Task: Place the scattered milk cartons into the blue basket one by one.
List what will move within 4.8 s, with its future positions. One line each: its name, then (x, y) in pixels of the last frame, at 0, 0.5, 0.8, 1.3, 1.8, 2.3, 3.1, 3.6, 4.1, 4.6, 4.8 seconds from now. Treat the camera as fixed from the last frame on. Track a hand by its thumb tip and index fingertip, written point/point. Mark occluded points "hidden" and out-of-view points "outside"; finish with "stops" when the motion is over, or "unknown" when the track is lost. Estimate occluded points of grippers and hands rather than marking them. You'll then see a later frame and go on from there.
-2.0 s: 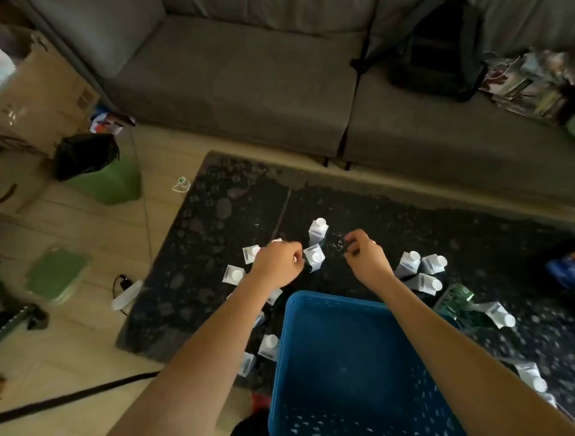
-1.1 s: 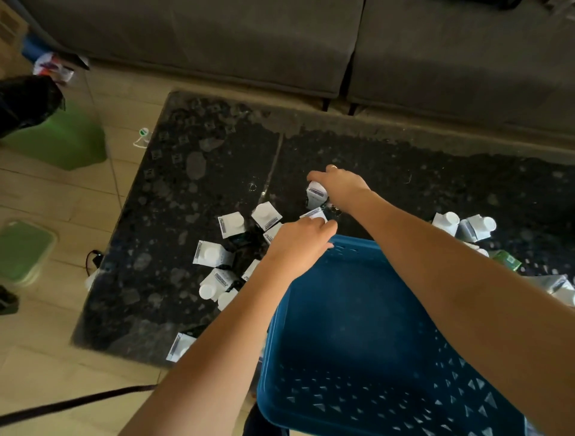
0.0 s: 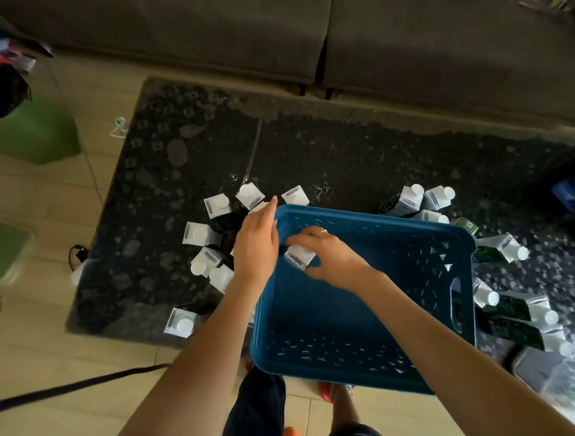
white and green milk carton: (299, 256) (294, 237) stops
white and green milk carton: (296, 196) (296, 196) (296, 196) (296, 196) (296, 196) (296, 196) (293, 199) (320, 154) (353, 248) (326, 251) (332, 259)
left hand: (274, 222)/(272, 198) (270, 222)/(264, 213) (268, 225)/(268, 234) (269, 224)/(270, 239) (269, 225)/(270, 241) (269, 225)/(271, 239) (269, 225)/(270, 238) (269, 223)/(271, 233) (270, 224)/(271, 234) stops
right hand: (307, 269)/(285, 242) (300, 257)/(311, 231) (297, 245)/(301, 223) (285, 253)/(298, 231) (287, 233)/(302, 240) (288, 240)/(303, 231) (303, 203)/(279, 192) (309, 160)/(325, 132) (341, 260)/(351, 222) (346, 266)/(311, 239) (320, 270)/(336, 235)

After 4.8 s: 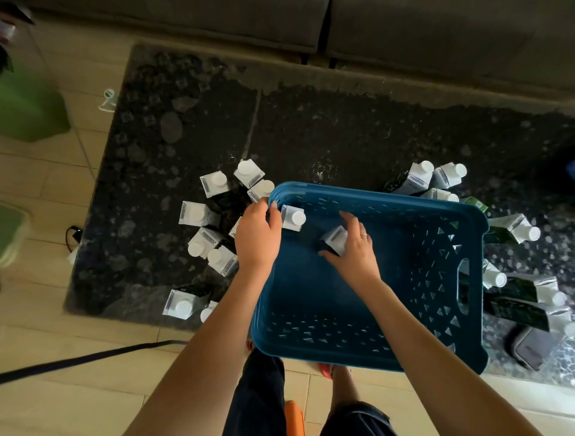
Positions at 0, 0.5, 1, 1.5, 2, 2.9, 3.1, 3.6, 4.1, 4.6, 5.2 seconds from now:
white and green milk carton: (335, 240) (315, 221) (322, 221) (315, 220) (318, 221) (324, 222) stops
white and green milk carton: (415, 178) (415, 178) (415, 178) (415, 178) (415, 178) (406, 185) (407, 184) (398, 167) (425, 206) (363, 232) (350, 227)
right hand: (322, 251)/(339, 215) (318, 242)/(319, 211) (336, 235)/(325, 210) (305, 239)/(318, 202) (303, 236)/(301, 206) (426, 182)/(399, 162) (429, 184)/(401, 163) (395, 181)/(409, 156) (413, 229)/(433, 183) (355, 246)/(363, 209) (344, 241)/(351, 208)

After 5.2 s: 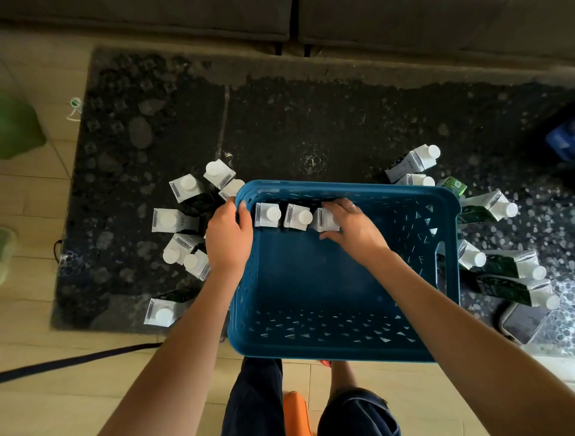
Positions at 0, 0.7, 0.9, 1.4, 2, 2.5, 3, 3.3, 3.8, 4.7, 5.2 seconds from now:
white and green milk carton: (413, 163) (413, 163) (413, 163) (413, 163) (407, 165) (410, 144) (424, 175) (419, 220) (356, 222) hidden hidden
right hand: (321, 233)/(325, 200) (303, 236)/(308, 200) (302, 225)/(300, 195) (335, 203)/(335, 192) (430, 170)/(408, 143) (416, 163)/(419, 129) (421, 206)/(442, 159) (412, 245)/(424, 198) (355, 236)/(354, 204) (327, 228)/(328, 197) (330, 222)/(337, 202)

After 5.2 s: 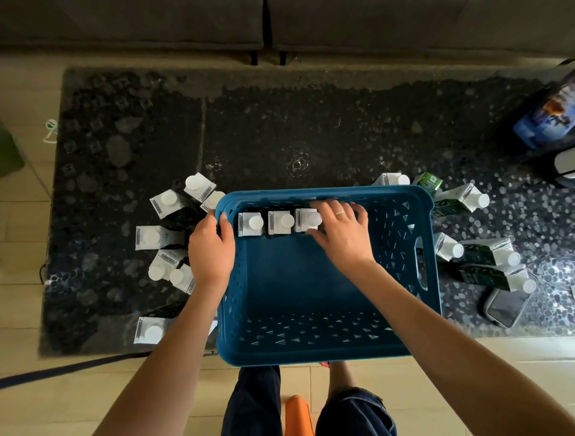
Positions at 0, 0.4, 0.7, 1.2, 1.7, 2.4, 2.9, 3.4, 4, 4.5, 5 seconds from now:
white and green milk carton: (392, 180) (392, 180) (385, 180) (404, 133) (389, 232) (381, 220) (376, 214) (362, 219) hidden hidden (360, 219)
right hand: (312, 227)/(316, 206) (409, 174)/(397, 151) (392, 198)/(368, 177) (407, 152)/(418, 101) (391, 251)/(390, 217) (346, 238)/(349, 200) (330, 237)/(327, 203) (368, 234)/(368, 204) (337, 238)/(337, 201) (341, 230)/(341, 201) (358, 236)/(360, 203)

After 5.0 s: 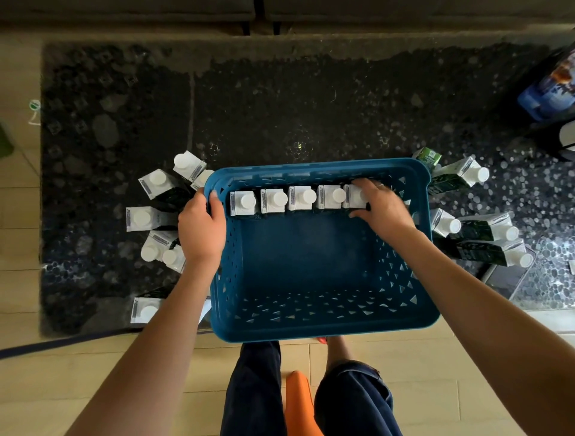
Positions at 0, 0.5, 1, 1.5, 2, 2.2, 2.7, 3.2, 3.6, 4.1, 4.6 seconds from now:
white and green milk carton: (458, 175) (458, 175) (458, 175) (451, 173) (449, 127) (354, 163) (246, 245) (241, 236) stops
right hand: (353, 213)/(355, 180) (351, 212)/(367, 184) (466, 168)/(483, 139) (456, 187)/(465, 163) (434, 154)/(467, 103) (350, 188)/(365, 130) (251, 257)/(245, 230) (253, 254)/(248, 227) (254, 251)/(250, 227) (264, 223)/(270, 211) (432, 167)/(442, 155)

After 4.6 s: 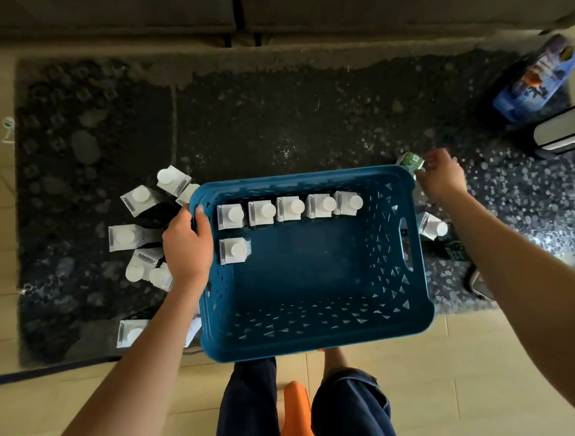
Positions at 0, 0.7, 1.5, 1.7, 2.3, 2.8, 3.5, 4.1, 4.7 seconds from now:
white and green milk carton: (411, 164) (416, 162) (381, 85) (316, 149) (268, 265) (263, 248) (258, 246) (263, 245) (263, 245)
left hand: (198, 206)/(196, 232) (199, 207)/(205, 227) (198, 208)/(197, 233) (197, 208)/(199, 230) (197, 208)/(198, 229) (196, 207)/(199, 227) (196, 207)/(199, 229) (197, 207)/(197, 227) (198, 209)/(185, 210)
right hand: (417, 171)/(426, 159) (398, 188)/(390, 168) (366, 99)/(389, 72) (314, 171)/(320, 130) (292, 251)/(250, 249) (277, 257)/(262, 232) (280, 263)/(260, 230) (323, 223)/(320, 210) (416, 246)/(426, 212)

